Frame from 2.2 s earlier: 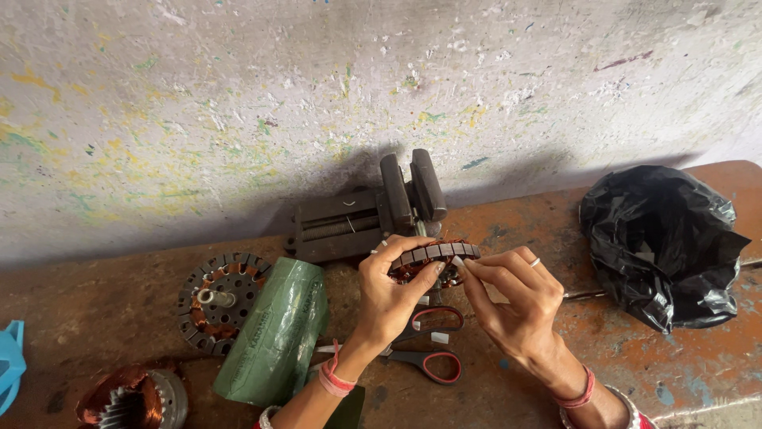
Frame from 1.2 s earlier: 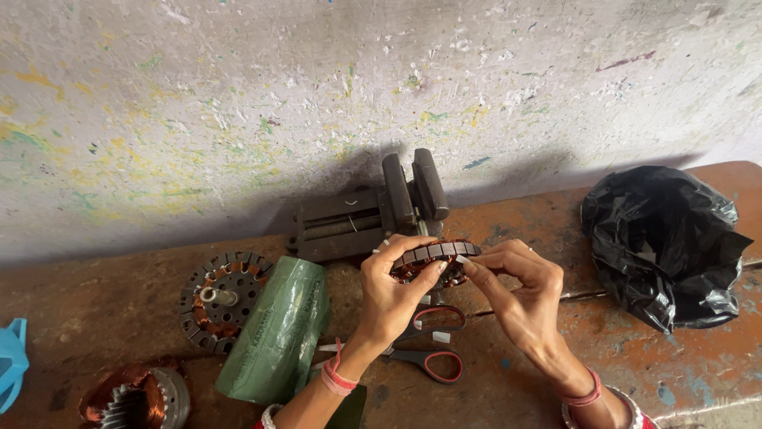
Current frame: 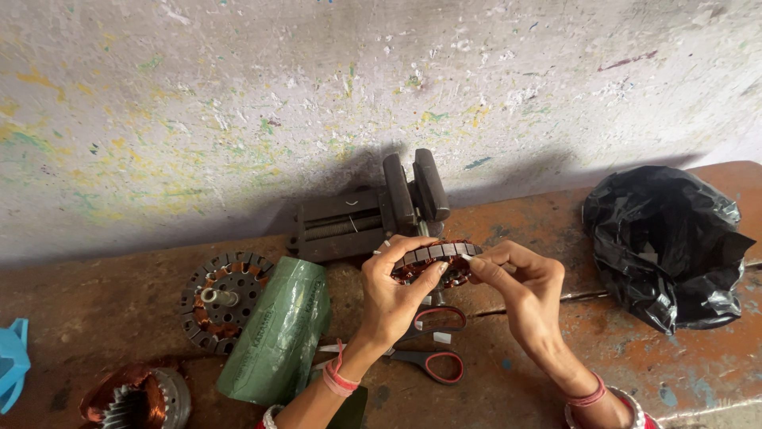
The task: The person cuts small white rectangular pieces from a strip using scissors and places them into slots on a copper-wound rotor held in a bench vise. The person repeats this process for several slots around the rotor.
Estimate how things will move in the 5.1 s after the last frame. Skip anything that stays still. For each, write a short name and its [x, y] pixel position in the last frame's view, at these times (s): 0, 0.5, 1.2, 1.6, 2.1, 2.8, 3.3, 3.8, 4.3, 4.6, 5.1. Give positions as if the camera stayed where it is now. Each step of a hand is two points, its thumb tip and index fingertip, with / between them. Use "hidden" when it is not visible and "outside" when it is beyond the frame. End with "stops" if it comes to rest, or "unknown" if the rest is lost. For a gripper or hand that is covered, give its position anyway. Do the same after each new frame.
left hand: [441, 266]/[437, 243] [441, 266]/[437, 243] [439, 266]/[435, 243] [439, 266]/[435, 243] [440, 267]/[436, 244] [458, 265]/[440, 242] stops
right hand: [477, 264]/[474, 269] [472, 269]/[472, 270] [471, 271]/[472, 264] [472, 272]/[473, 264] [476, 265]/[476, 266] [490, 251]/[486, 251] [487, 253]/[484, 250] [480, 257]/[481, 253] [475, 261]/[480, 254] [476, 259]/[481, 253] [471, 265]/[479, 257]

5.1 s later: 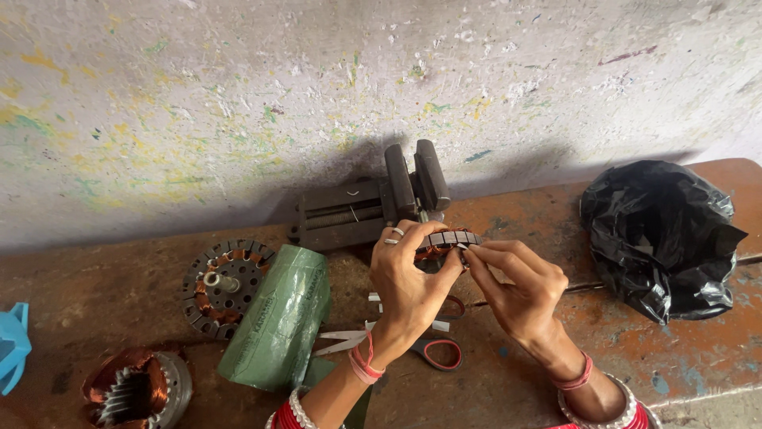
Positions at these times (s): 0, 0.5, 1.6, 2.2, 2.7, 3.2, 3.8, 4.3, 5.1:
right hand: [469, 255]/[477, 247] [469, 262]/[470, 248] [469, 272]/[468, 258] [462, 266]/[465, 251] [469, 261]/[461, 246] [462, 251]/[465, 244] [462, 251]/[467, 250] [466, 250]/[468, 249] [464, 256]/[468, 249]

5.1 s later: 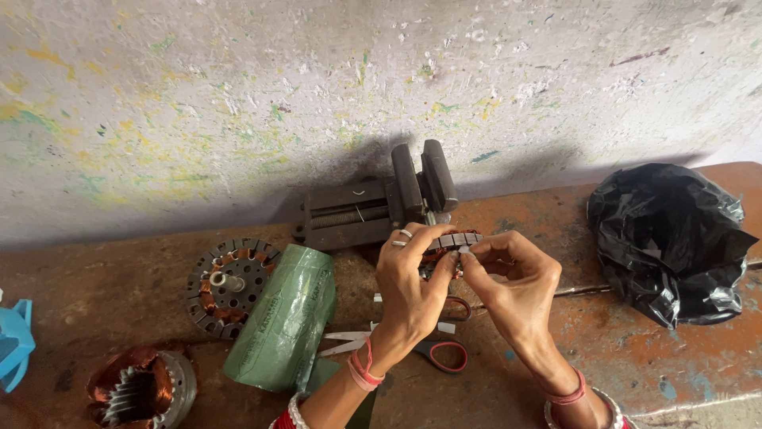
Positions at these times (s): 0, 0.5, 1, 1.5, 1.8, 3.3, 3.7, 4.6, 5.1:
left hand: [454, 253]/[449, 230] [454, 258]/[464, 236] [451, 258]/[451, 261] [455, 259]/[454, 244] [460, 263]/[453, 258] [455, 253]/[460, 232] stops

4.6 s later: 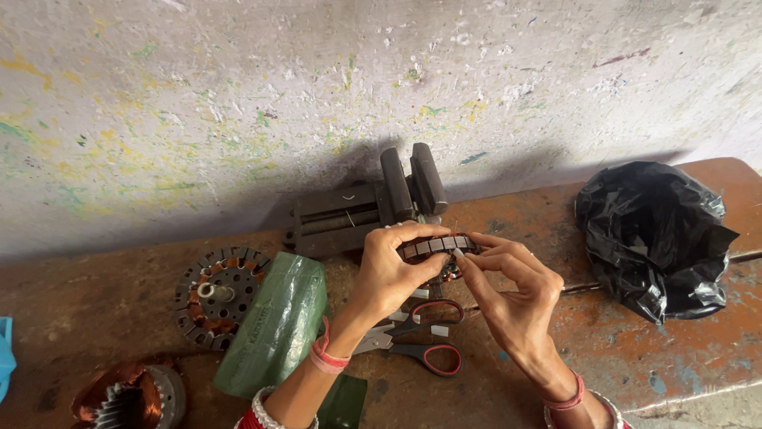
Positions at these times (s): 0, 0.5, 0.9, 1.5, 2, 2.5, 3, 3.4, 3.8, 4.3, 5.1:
small white insulation piece: [457, 253] [459, 252] [459, 251] [458, 251] [457, 250] [456, 251] [454, 250] [457, 252] [471, 245] [465, 248] [462, 252]
right hand: [465, 262]/[470, 258] [467, 259]/[470, 260] [467, 260]/[471, 258] [470, 258]/[475, 258] [469, 255]/[473, 254] [466, 256]/[472, 251] [462, 259]/[467, 247] [460, 260]/[468, 249] [479, 252]/[486, 242] [477, 255]/[481, 246] [470, 262]/[479, 252]

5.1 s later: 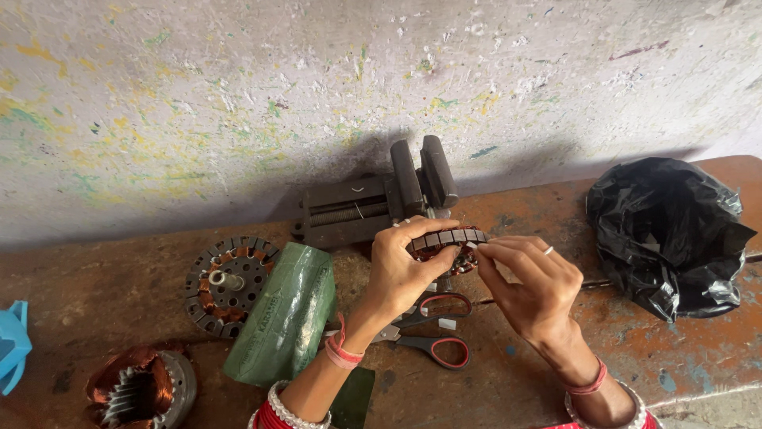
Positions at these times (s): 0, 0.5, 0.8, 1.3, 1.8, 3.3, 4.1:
right hand: [480, 256]/[488, 246] [471, 261]/[474, 248] [475, 266]/[472, 250] [478, 258]/[481, 250] [473, 264]/[475, 250] [467, 254]/[470, 226] [470, 250]/[472, 227]

